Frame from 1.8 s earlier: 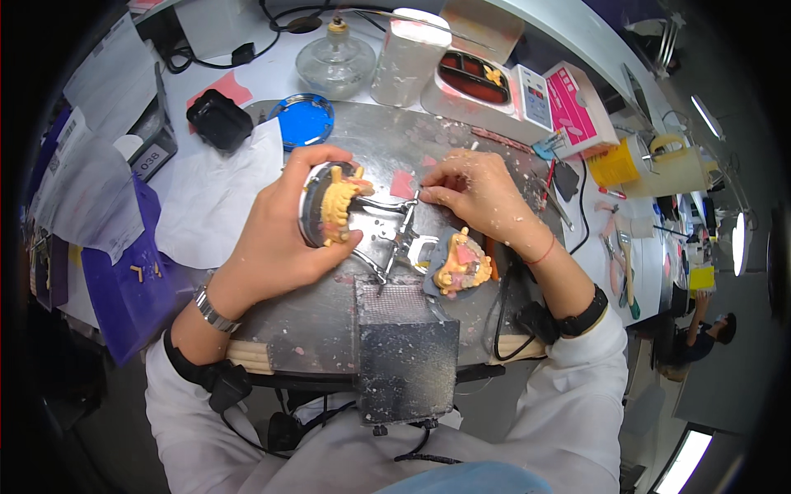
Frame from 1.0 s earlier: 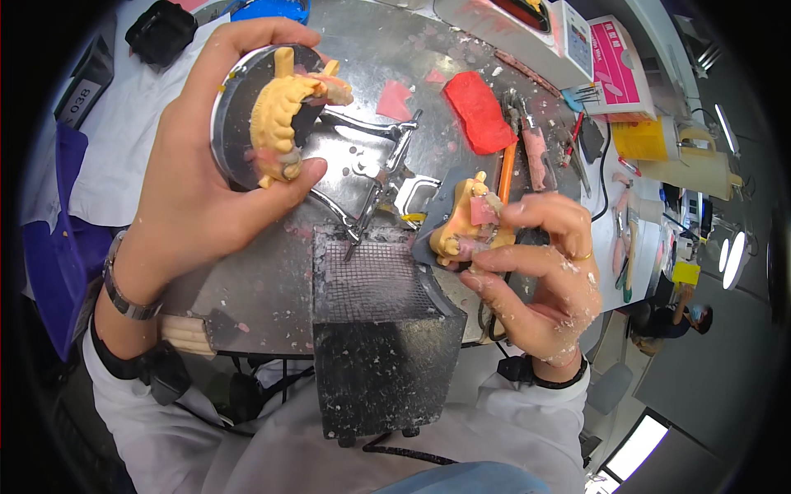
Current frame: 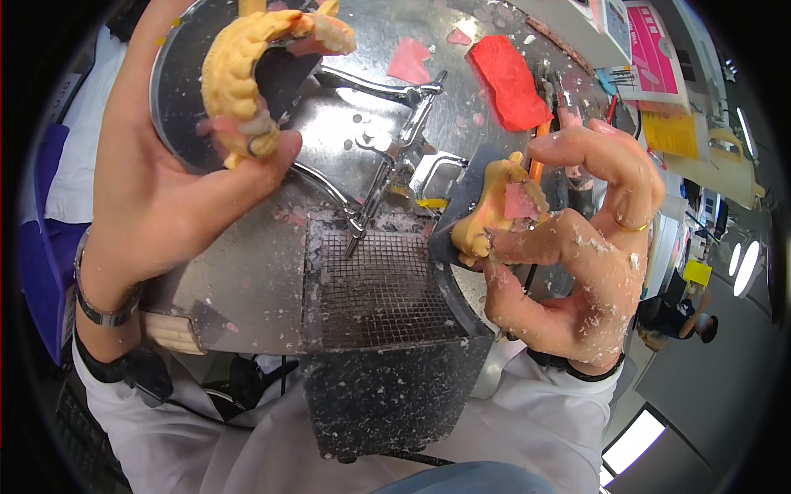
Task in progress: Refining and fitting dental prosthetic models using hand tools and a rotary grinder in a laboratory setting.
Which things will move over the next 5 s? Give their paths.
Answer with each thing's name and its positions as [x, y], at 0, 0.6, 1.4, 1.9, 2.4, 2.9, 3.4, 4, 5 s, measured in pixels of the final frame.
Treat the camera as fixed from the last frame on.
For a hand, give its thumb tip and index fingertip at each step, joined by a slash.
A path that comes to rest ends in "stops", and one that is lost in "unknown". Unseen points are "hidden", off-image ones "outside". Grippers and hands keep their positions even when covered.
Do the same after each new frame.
metal articulator with yellow dental casts: [386, 161] [385, 159] [397, 138] [423, 138] [421, 147] [435, 158] [437, 159] [437, 159] [387, 133]
left hand: [269, 136]/outside [263, 131]/outside [285, 190]/outside [353, 227]/[298, 61] [357, 238]/[327, 79] [379, 248]/[369, 79] [373, 256]/[377, 76] [376, 254]/[378, 79] [275, 159]/outside
right hand: [511, 272]/[518, 239] [496, 266]/[513, 248] [471, 264]/[536, 124] [598, 96]/[530, 52] [573, 105]/[518, 56] [567, 125]/[492, 25] [573, 134]/[488, 30] [577, 136]/[493, 30] [514, 241]/[546, 114]

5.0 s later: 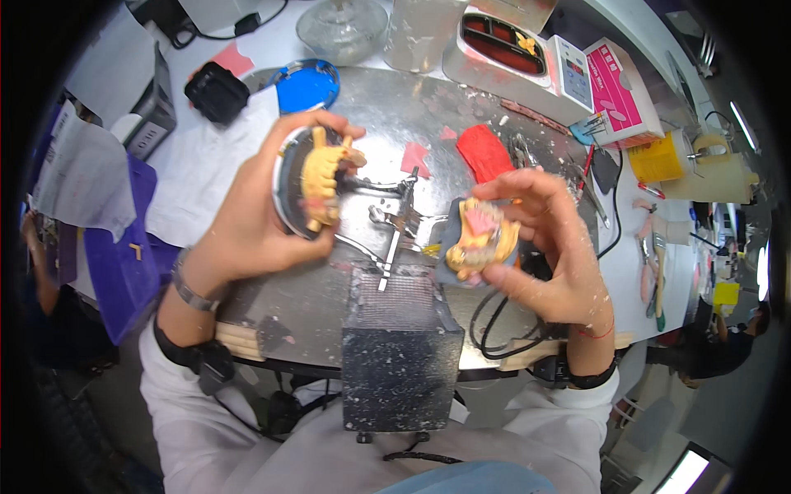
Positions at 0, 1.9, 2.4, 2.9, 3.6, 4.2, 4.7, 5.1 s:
right hand: [489, 275]/[500, 183] [490, 298]/[492, 274] [481, 301]/[487, 277] [486, 295]/[493, 277] [482, 296]/[484, 275] [487, 293]/[486, 276] [483, 296]/[488, 259] [473, 289]/[475, 202]

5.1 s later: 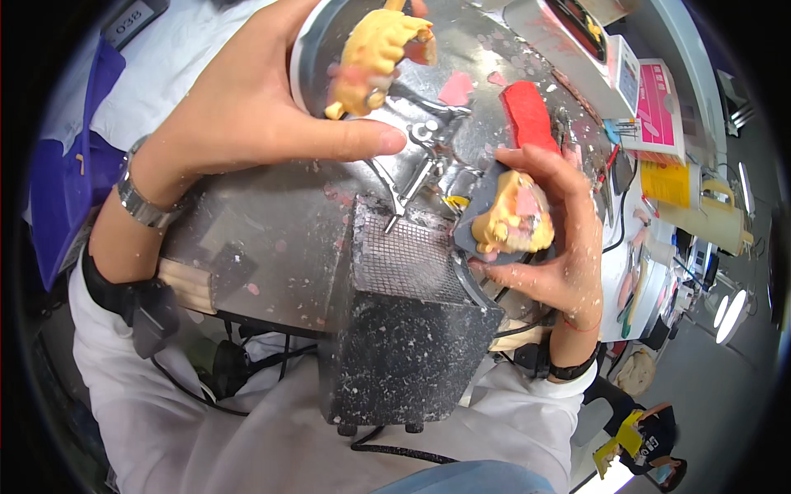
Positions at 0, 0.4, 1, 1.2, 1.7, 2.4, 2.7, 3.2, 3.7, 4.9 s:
metal articulator with yellow dental casts: [430, 154] [451, 148] [429, 125] [431, 124] [443, 120] [443, 120] [443, 120] [443, 120] [443, 120] hidden
left hand: [367, 142]/[409, 23] [397, 186]/[400, 48] [369, 166]/outside [358, 172]/outside [382, 158]/outside [173, 346]/[179, 330] [175, 317]/[172, 306] [217, 274]/[184, 249] [197, 268]/[195, 247] outside
right hand: [485, 259]/[517, 161] [572, 250]/[571, 124] [508, 221]/[536, 168] [509, 219]/[522, 194] [561, 232]/[585, 220] [458, 325]/[444, 309] [465, 348]/[456, 336] [503, 401]/[500, 410] [350, 385]/[360, 372] unknown

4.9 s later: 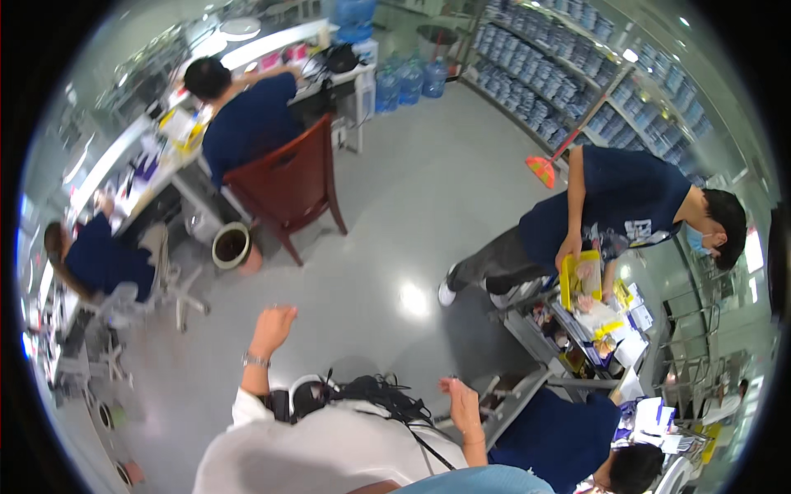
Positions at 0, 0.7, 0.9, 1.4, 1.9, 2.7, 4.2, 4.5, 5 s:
left hand: [292, 311]/[289, 315] [440, 84]/[437, 98] [476, 81]/[473, 88] [529, 82]/[524, 84] [628, 123]/[629, 123] [677, 138]/[678, 136] [679, 148]/[680, 144] [662, 172]/[664, 168] [659, 172]/[661, 166]
right hand: [457, 380]/[444, 381] [484, 100]/[474, 115] [538, 102]/[526, 104] [601, 131]/[593, 128] [634, 177]/[634, 182] [682, 163]/[682, 163] [676, 170]/[677, 176] [667, 177]/[665, 182] [673, 178]/[669, 178]

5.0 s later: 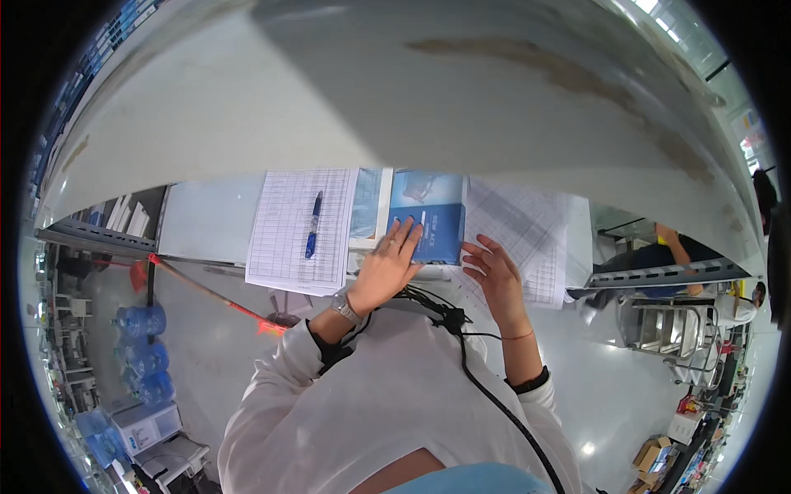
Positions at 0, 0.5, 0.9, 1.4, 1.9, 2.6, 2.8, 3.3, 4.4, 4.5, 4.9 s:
narrow denture tooth holder strip: hidden [438, 238] [435, 240] [432, 242] [429, 244] [438, 244] [437, 246] [438, 257] [429, 251] hidden hidden
left hand: [420, 265]/[417, 225] [390, 247]/[375, 232] [387, 250]/[374, 242] stops
right hand: [487, 253]/[475, 242] [459, 245]/[455, 233] [420, 243]/[414, 236] [430, 246]/[426, 238] [437, 238]/[429, 228] [459, 236]/[459, 235] [461, 242]/[460, 240] [460, 259]/[457, 255] [432, 234]/[425, 227] [422, 234]/[414, 230] [422, 245]/[413, 246]

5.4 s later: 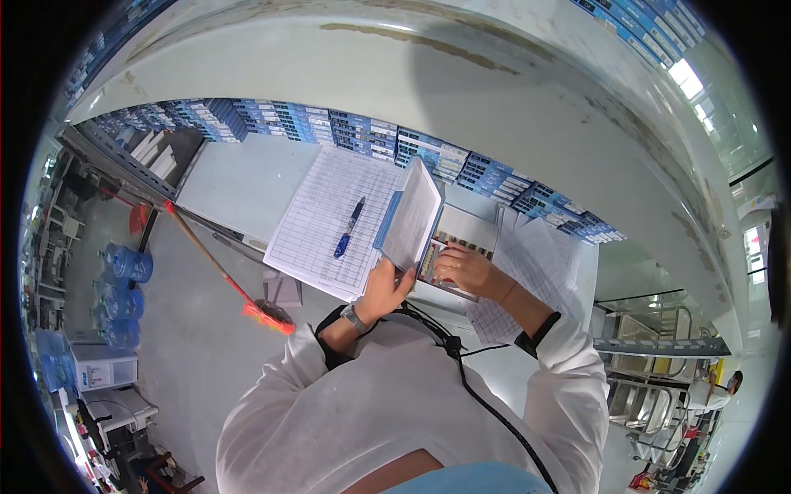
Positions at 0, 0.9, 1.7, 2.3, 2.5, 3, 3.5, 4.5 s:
left hand: [412, 272]/[402, 259] [414, 271]/[401, 258] [427, 283]/[424, 253] [442, 297]/[445, 269] [432, 278]/[453, 255] [528, 140]/[550, 116] [541, 104]/[554, 76] outside
right hand: [444, 280]/[439, 278] [443, 278]/[442, 277] [475, 253]/[475, 249] [501, 265]/[487, 268] [494, 261]/[483, 264] [561, 321]/[547, 325] [539, 415]/[531, 412] outside

